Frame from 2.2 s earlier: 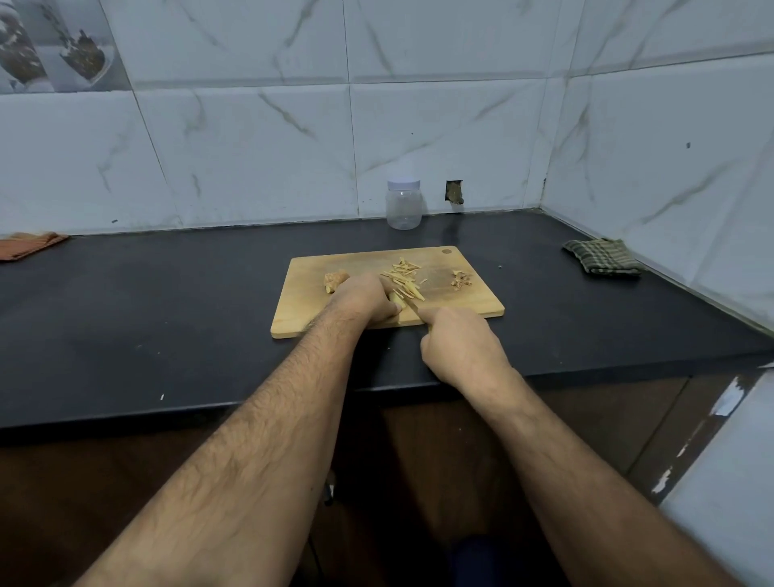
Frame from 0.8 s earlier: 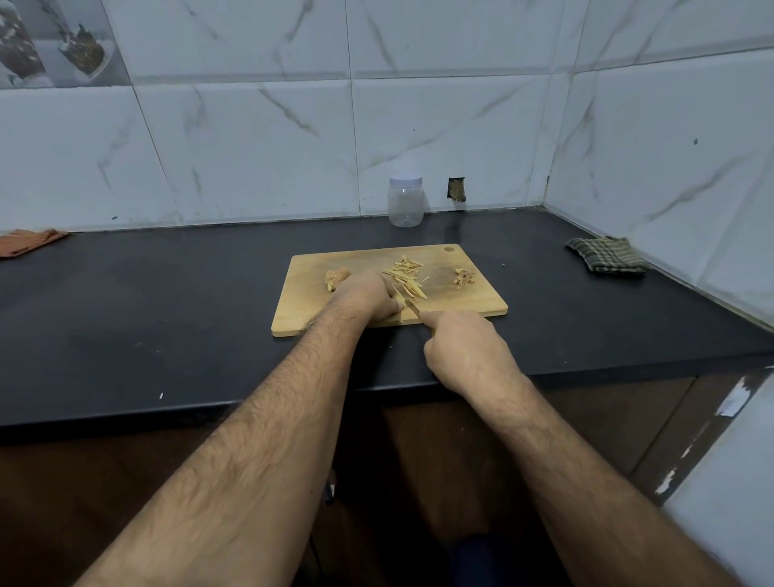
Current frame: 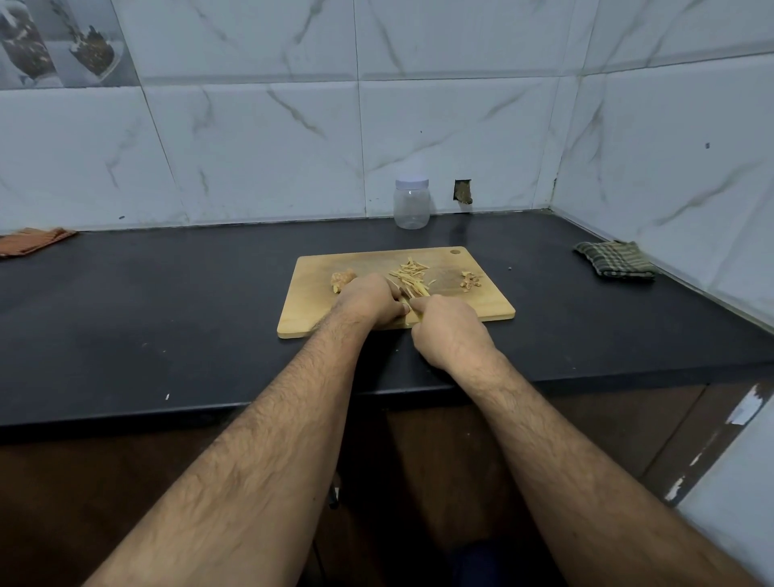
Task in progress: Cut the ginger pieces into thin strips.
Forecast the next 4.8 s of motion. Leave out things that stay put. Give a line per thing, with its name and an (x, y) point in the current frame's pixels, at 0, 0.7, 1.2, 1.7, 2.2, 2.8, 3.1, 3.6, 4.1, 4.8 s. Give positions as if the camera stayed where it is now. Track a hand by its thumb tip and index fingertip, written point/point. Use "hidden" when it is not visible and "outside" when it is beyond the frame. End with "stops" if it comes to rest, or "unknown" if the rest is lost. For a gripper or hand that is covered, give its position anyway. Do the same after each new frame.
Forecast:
right hand: (425, 322)/(406, 300) (445, 342)/(424, 317) (431, 322)/(413, 293) (424, 323)/(407, 298) (438, 345)/(417, 325) (434, 327)/(416, 298) (427, 325)/(406, 298) (436, 342)/(413, 323) (437, 327)/(419, 301) (422, 323)/(403, 301)

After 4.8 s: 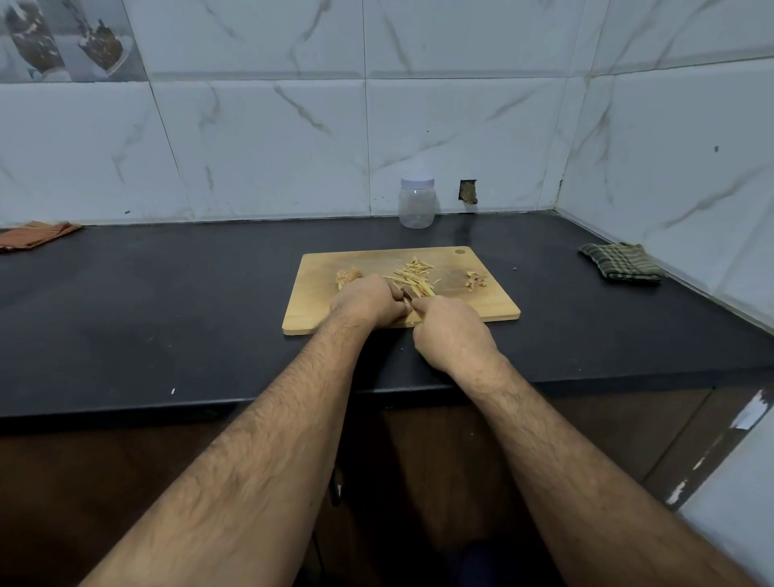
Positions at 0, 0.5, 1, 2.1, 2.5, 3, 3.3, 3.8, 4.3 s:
yellow-handled knife: (410, 299) (409, 300) (419, 314) (411, 300) (409, 302) (406, 300) (407, 302) (409, 306) (419, 313)
left hand: (407, 305)/(408, 309) (397, 300)/(398, 309) (396, 296)/(392, 304) (400, 298)/(406, 297) (401, 296)/(404, 293) (402, 296)/(407, 300) (400, 298)/(406, 300) stops
right hand: (427, 322)/(408, 300) (425, 320)/(408, 303) (442, 346)/(422, 327) (433, 322)/(413, 295) (429, 322)/(411, 300) (422, 323)/(412, 310) (423, 323)/(410, 311) (429, 331)/(414, 317) (443, 340)/(427, 321)

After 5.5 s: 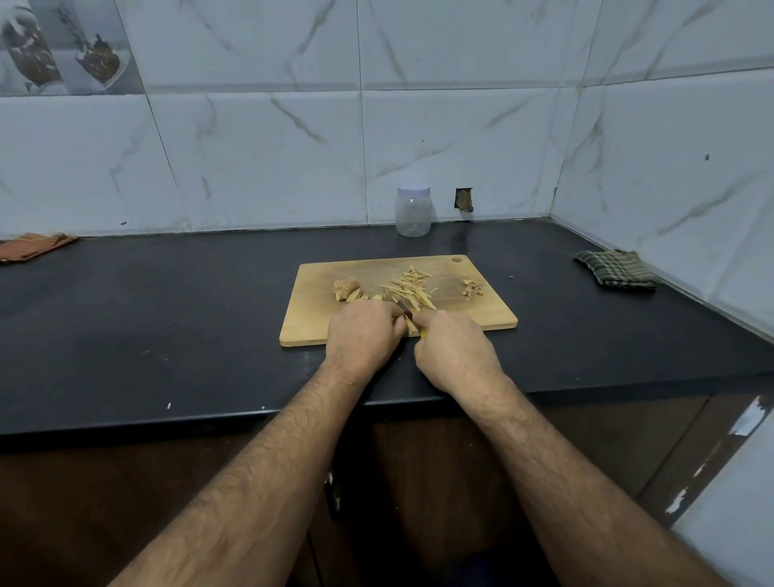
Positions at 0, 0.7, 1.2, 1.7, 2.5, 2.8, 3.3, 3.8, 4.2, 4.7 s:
yellow-handled knife: (410, 316) (409, 316) (410, 317) (411, 312) (423, 323) (426, 318) (422, 328) (423, 309) (412, 308) (422, 305)
ginger slice: (354, 295) (354, 295) hidden hidden hidden hidden hidden (376, 299) (379, 299) (388, 304)
left hand: (400, 307)/(399, 314) (399, 311)/(391, 327) (399, 310)/(396, 323) (416, 319)/(394, 313) (418, 318)/(394, 313) (414, 317)/(395, 314) (385, 304)/(386, 317) (371, 297)/(370, 292) (365, 298)/(370, 299) (372, 300)/(377, 305)
right hand: (426, 338)/(412, 321) (432, 342)/(414, 329) (427, 342)/(416, 335) (427, 339)/(412, 320) (446, 350)/(422, 325) (443, 335)/(421, 307) (436, 342)/(416, 314) (442, 324)/(419, 298) (428, 324)/(410, 295) (434, 323)/(418, 289)

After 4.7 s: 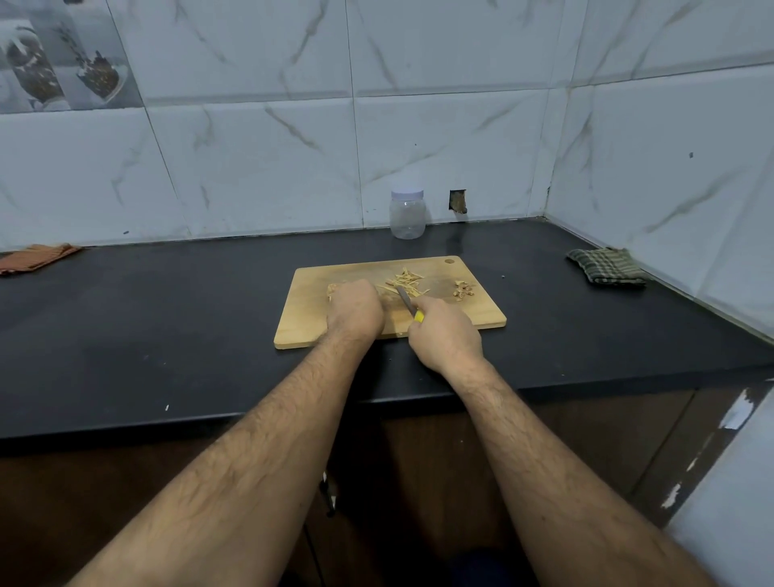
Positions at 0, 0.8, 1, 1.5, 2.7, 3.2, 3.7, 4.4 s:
yellow-handled knife: (411, 306) (407, 312) (405, 309) (404, 312) (414, 315) (401, 315) (409, 326) (402, 316)
ginger slice: (380, 305) (394, 312) stops
left hand: (363, 302)/(369, 307) (392, 314)/(387, 300) (397, 316)/(389, 306) (396, 313)/(386, 314) (396, 316)/(390, 306) (396, 316)/(387, 315) stops
right hand: (423, 324)/(408, 290) (423, 330)/(403, 305) (421, 325)/(403, 297) (416, 324)/(400, 299) (432, 336)/(413, 315) (417, 330)/(400, 304) (433, 351)/(413, 329) (416, 331)/(398, 305)

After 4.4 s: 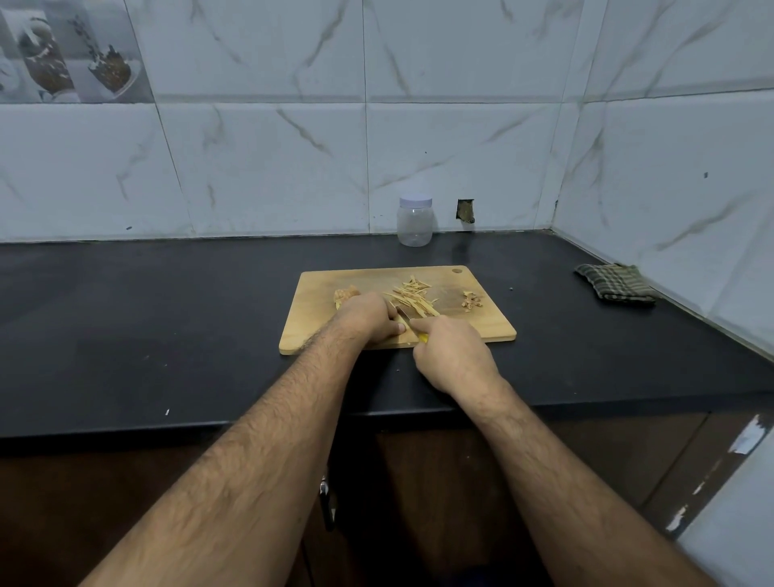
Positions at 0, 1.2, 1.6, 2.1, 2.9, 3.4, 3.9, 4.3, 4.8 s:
right hand: (425, 342)/(407, 314) (432, 343)/(415, 313) (423, 341)/(407, 314) (431, 358)/(411, 338) (423, 343)/(404, 319) (426, 353)/(407, 333) (438, 351)/(419, 323) (422, 342)/(404, 314) (420, 343)/(400, 314)

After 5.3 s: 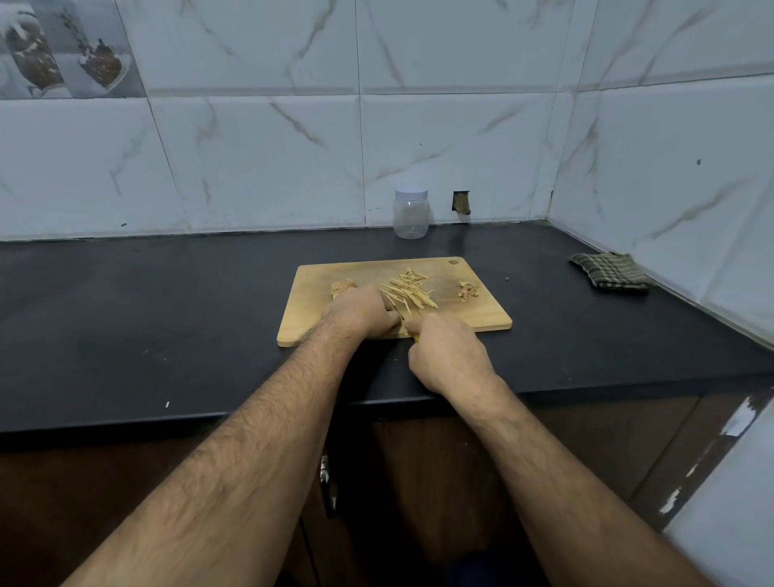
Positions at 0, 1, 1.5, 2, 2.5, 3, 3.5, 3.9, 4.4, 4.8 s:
left hand: (393, 315)/(387, 324) (394, 315)/(394, 305) (395, 314)/(396, 307) (396, 312)/(393, 312) (393, 315)/(390, 316) (396, 314)/(391, 309) (395, 315)/(397, 311) (387, 311)/(390, 312) stops
right hand: (422, 345)/(401, 325) (421, 335)/(404, 312) (420, 333)/(403, 307) (414, 334)/(396, 311) (435, 359)/(412, 334) (427, 337)/(414, 307) (415, 335)/(398, 316) (412, 335)/(395, 316) (430, 352)/(411, 336) (433, 347)/(417, 329)

